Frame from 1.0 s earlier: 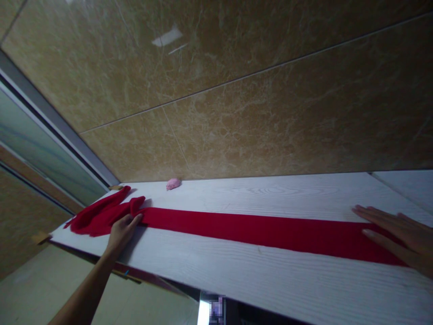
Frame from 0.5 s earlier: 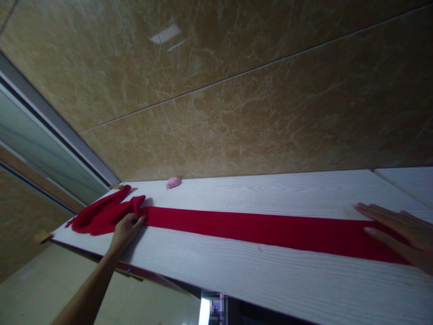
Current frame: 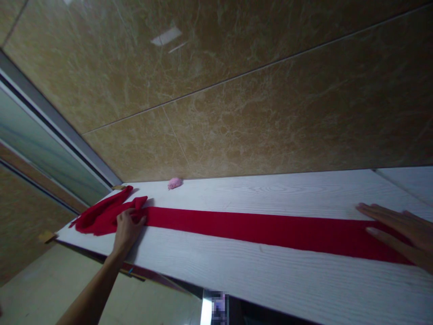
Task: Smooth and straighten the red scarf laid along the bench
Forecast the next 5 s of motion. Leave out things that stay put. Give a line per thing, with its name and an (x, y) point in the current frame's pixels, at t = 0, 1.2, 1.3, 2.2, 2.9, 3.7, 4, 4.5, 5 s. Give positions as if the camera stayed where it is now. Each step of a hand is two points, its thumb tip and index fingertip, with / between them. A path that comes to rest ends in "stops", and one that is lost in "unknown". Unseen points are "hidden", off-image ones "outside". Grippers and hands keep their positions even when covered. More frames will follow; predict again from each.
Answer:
long red fringed scarf: (273, 229) (262, 229) (262, 229) (256, 229) (267, 231) (261, 225) (263, 230) stops
left hand: (143, 216)/(136, 211) (251, 220)/(256, 204) (261, 227)/(264, 211) (266, 191)/(271, 187) (271, 194)/(268, 204) (269, 196)/(266, 202) (269, 195)/(266, 204) (271, 196)/(266, 206) (287, 225)/(279, 229)
right hand: (371, 231)/(353, 211) (274, 232)/(264, 211) (265, 233)/(259, 210) (267, 240)/(261, 216) (283, 238)/(275, 215) (278, 235)/(267, 211) (276, 238)/(271, 216) (280, 236)/(274, 216) (281, 237)/(275, 217)

